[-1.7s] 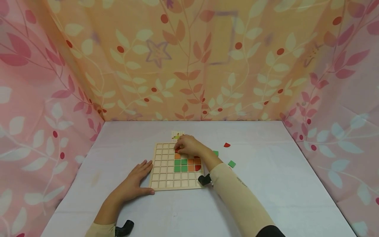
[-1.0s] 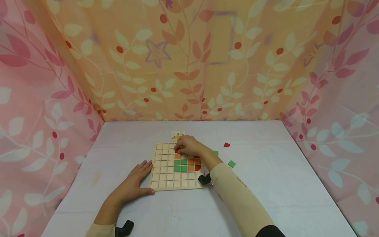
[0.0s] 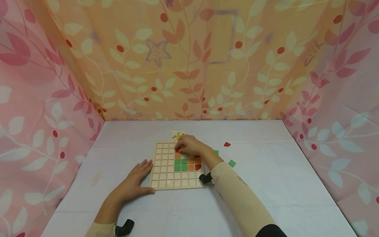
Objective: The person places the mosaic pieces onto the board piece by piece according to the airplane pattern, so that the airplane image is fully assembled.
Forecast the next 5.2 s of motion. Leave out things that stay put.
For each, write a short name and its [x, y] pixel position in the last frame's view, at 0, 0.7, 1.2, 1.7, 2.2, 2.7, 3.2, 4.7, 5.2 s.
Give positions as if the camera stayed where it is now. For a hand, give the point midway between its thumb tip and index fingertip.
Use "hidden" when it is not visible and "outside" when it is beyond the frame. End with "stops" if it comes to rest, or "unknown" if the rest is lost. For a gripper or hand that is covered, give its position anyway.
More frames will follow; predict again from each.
right hand: [175, 151] [182, 146] [199, 142] [216, 150] [228, 161] [229, 166] [229, 170] [229, 171] [226, 165]

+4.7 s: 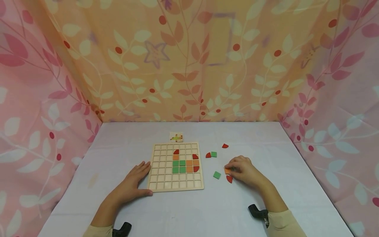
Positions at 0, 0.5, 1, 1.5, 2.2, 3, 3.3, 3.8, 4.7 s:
orange square tile: [227, 171] [226, 165] [215, 160] [197, 161] [179, 167] [177, 175] [176, 176] stops
right hand: [227, 173] [224, 167] [214, 162] [196, 162] [177, 169] [173, 177] stops

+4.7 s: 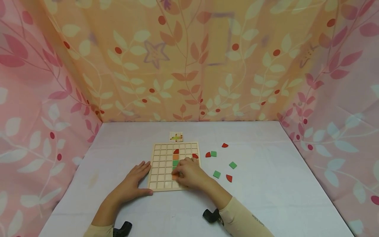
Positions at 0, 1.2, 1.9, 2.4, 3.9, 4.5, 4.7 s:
red quarter-circle tile: [230, 178] [230, 178] [230, 178] [230, 177] [213, 165] [195, 164] [189, 166]
right hand: [172, 178] [219, 168] [228, 178] [229, 179] [212, 167] [194, 166] [187, 169]

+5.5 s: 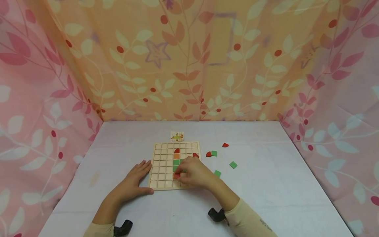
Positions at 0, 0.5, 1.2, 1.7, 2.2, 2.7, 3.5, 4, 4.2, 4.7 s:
right hand: [175, 179] [175, 183] [175, 186] [174, 186] [175, 185] [175, 185] [187, 168] [219, 163] [227, 161] [234, 163]

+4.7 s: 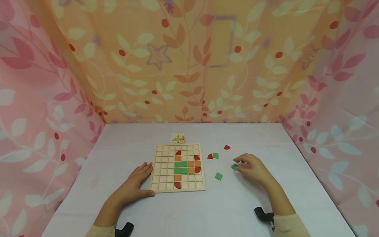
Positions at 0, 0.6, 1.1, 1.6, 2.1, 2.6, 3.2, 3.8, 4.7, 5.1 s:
green square tile: [235, 167] [235, 167] [235, 167] [235, 167] [235, 168] [234, 168] [233, 160] [217, 151] [188, 155] [178, 159]
right hand: [235, 165] [236, 168] [234, 168] [233, 168] [234, 170] [233, 171] [233, 163] [216, 154] [185, 157] [175, 161]

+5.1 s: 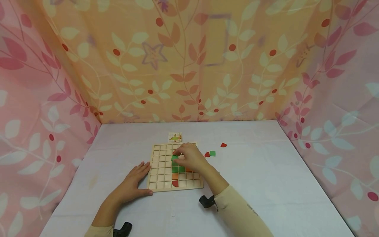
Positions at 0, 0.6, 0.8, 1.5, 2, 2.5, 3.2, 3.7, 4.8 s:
green square tile: [175, 158] [169, 163] stops
right hand: [172, 159] [165, 164] [165, 165] [165, 165] [164, 165] [164, 165] [181, 154] [205, 157] [216, 169]

